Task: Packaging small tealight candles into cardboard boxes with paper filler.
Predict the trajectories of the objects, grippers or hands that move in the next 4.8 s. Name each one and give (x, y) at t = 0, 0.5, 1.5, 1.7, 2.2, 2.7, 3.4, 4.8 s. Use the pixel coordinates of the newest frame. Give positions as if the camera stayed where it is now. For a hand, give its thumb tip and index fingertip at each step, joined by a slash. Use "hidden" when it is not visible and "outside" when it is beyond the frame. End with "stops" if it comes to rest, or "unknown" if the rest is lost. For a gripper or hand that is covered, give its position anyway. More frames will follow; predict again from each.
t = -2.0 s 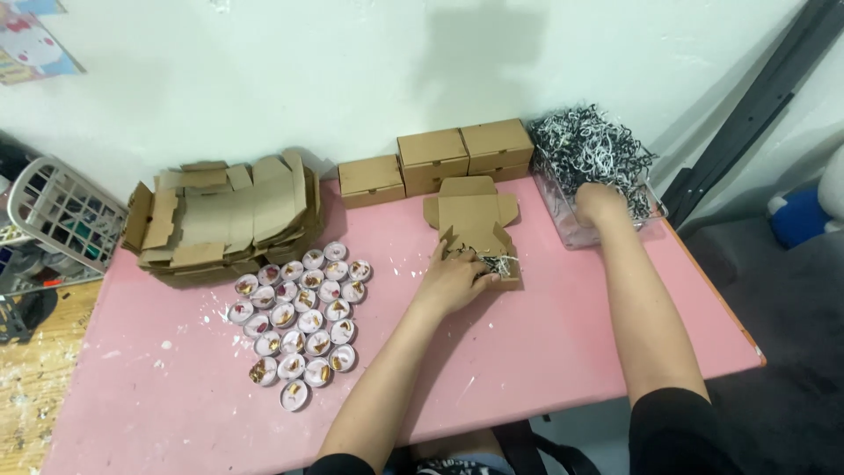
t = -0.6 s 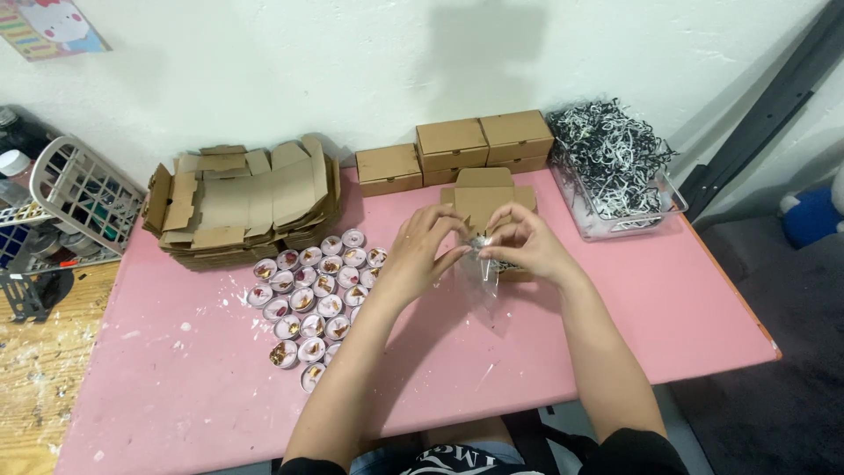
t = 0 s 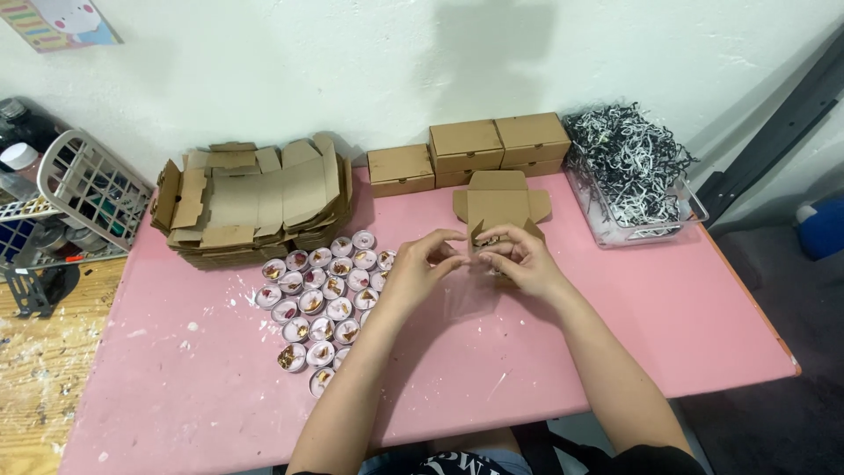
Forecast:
clear plastic bag: (470, 285) (460, 295) (449, 249) (408, 199) (387, 187) (397, 201) (474, 282) (485, 289)
pink tealight candle: (376, 345) (376, 345) (376, 345) (376, 345) (382, 339) (420, 298) (507, 215) (488, 246)
left hand: (464, 261)/(465, 237) (463, 261)/(464, 244) (425, 233)/(428, 236) (390, 208)/(392, 213) (379, 207)/(375, 208) (380, 214)/(376, 213) (436, 262)/(441, 266) (487, 263)/(483, 259)
right hand: (486, 257)/(479, 239) (479, 270)/(477, 251) (475, 288)/(471, 284) (440, 325)/(432, 318) (391, 364)/(399, 328) (417, 320)/(417, 294) (512, 231)/(517, 202) (502, 242)/(491, 231)

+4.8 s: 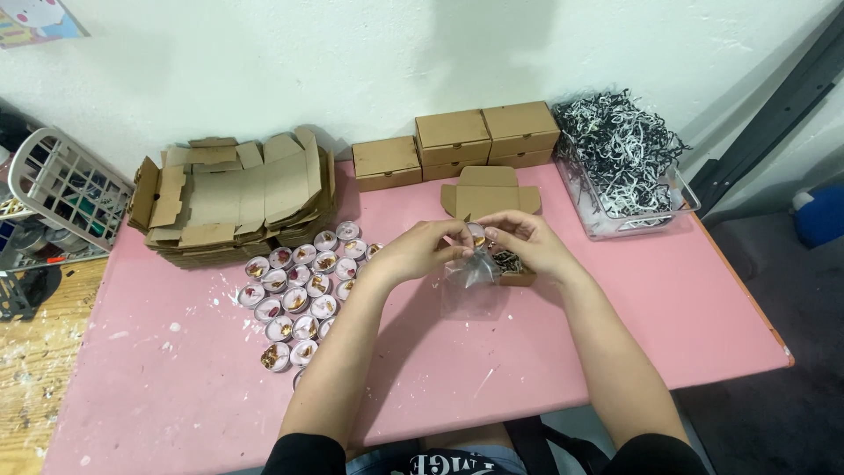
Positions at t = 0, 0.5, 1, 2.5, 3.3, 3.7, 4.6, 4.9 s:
clear plastic bag: (472, 281) (477, 285) (473, 278) (492, 220) (487, 247) (486, 255) stops
pink tealight candle: (475, 237) (474, 244) (476, 263) (508, 224) (495, 247) (495, 259) stops
left hand: (473, 255)/(469, 251) (474, 259)/(467, 255) (467, 250)/(464, 245) (451, 236)/(441, 219) (487, 284)/(448, 228) (489, 288)/(451, 223) (481, 289)/(451, 225) (483, 285)/(441, 224)
right hand: (489, 233)/(478, 222) (485, 236)/(475, 230) (488, 239)/(475, 246) (515, 216)/(517, 195) (497, 237)/(502, 223) (494, 256)/(493, 235) (521, 227)/(527, 223) (515, 228)/(526, 203)

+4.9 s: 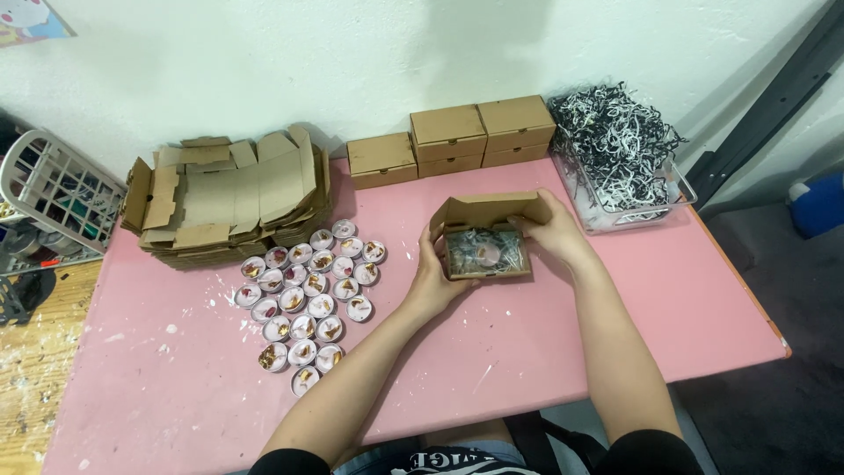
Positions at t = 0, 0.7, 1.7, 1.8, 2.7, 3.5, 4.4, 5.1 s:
small brown cardboard box: (487, 241) (471, 234) (468, 236) (468, 235) (459, 228) (385, 142) stops
clear plastic bag: (485, 251) (461, 243) hidden hidden hidden hidden hidden hidden
foldable brown cardboard box blank: (233, 187) (233, 187) (233, 187) (233, 187) (233, 187) (233, 187) (234, 194) (446, 199)
left hand: (481, 281)/(438, 221) (465, 268)/(423, 216) (443, 240)/(438, 222) (443, 241)/(437, 223) (464, 258)/(413, 207) (379, 164)/(368, 137) (317, 182)/(311, 187) (451, 242)/(446, 214)
right hand: (513, 223)/(523, 198) (481, 246)/(491, 202) (493, 222)/(484, 216) (490, 229)/(482, 211) (491, 223)/(485, 201) (482, 174)/(476, 133) (381, 221)/(367, 174) (495, 190)/(501, 178)

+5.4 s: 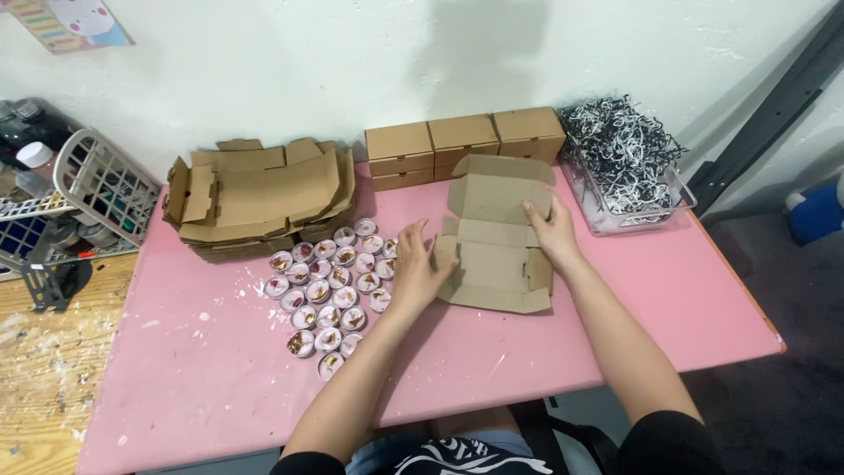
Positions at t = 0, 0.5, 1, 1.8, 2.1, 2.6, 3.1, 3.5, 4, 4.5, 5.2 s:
left hand: (453, 261)/(422, 218) (436, 254)/(418, 229) (426, 266)/(417, 234) (493, 308)/(452, 222) (492, 298)/(465, 239) (491, 294)/(468, 237) (487, 295)/(470, 234) (491, 293)/(467, 232) (461, 249)/(399, 214) (460, 250)/(443, 220) (442, 245)/(445, 239)
right hand: (524, 205)/(528, 190) (518, 233)/(551, 209) (545, 246)/(544, 213) (544, 233)/(532, 216) (551, 239)/(529, 217) (563, 216)/(552, 214) (535, 233)/(532, 232) (523, 246)/(529, 232) (524, 230)/(533, 203) (499, 226)/(507, 217) (506, 219)/(502, 233)

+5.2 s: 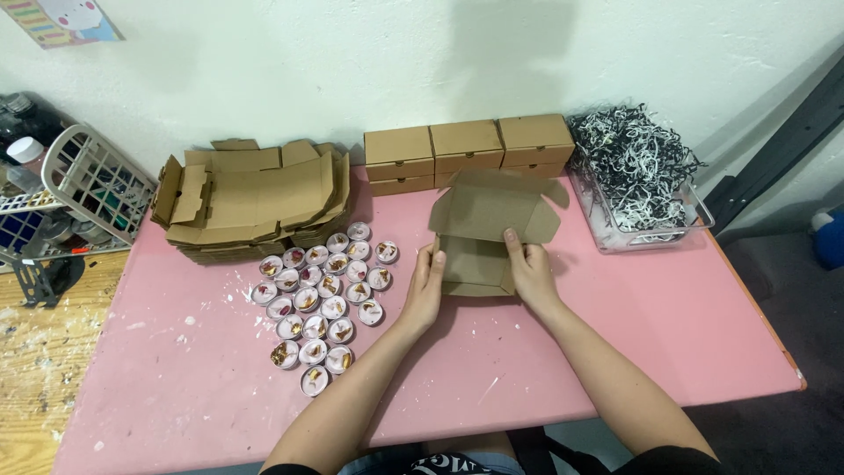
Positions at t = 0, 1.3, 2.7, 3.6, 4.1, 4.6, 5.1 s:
foldable brown cardboard box blank: (487, 241) (499, 223) stops
bunch of black and white shredded paper: hidden hidden (568, 175) (497, 207) (499, 233) (488, 245) (495, 251)
left hand: (438, 259)/(442, 252) (530, 255)/(533, 230) (549, 166)/(555, 164) (487, 204)/(493, 193) (488, 226)/(488, 219) (469, 236)/(471, 213) (488, 252)/(488, 237)
right hand: (506, 234)/(503, 248) (637, 218)/(673, 199) (661, 202)/(664, 194) (513, 244)/(509, 214) (510, 236)/(509, 216) (523, 245)/(507, 230) (517, 261)/(508, 254)

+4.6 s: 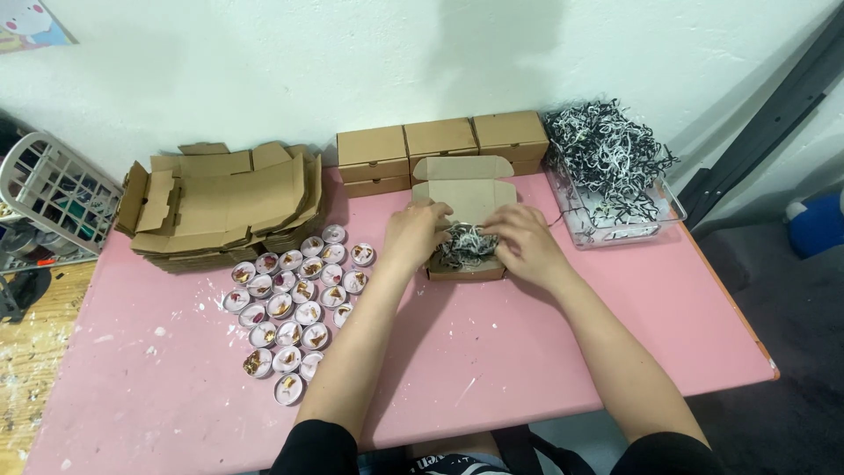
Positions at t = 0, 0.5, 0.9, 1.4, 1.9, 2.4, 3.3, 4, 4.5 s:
bunch of black and white shredded paper: (466, 245) (473, 251) (480, 254) (480, 254) (484, 254) (481, 249) (478, 247) (465, 261) (465, 261)
clear plastic bag: hidden hidden hidden hidden hidden hidden (613, 185) (480, 247) (472, 263)
left hand: (447, 237)/(449, 214) (467, 252)/(467, 237) (453, 256)/(468, 259) (457, 252)/(467, 258) (455, 256)/(475, 255) (487, 275)/(493, 270) (480, 272)/(491, 263) (483, 225)/(479, 186) (472, 243)/(465, 234)
right hand: (500, 244)/(484, 230) (495, 260)/(486, 254) (577, 205)/(585, 182) (601, 196)/(609, 187) (657, 188)/(649, 176) (597, 218)/(589, 204) (611, 195)/(632, 173) (505, 234)/(504, 232) (487, 260)/(484, 231)

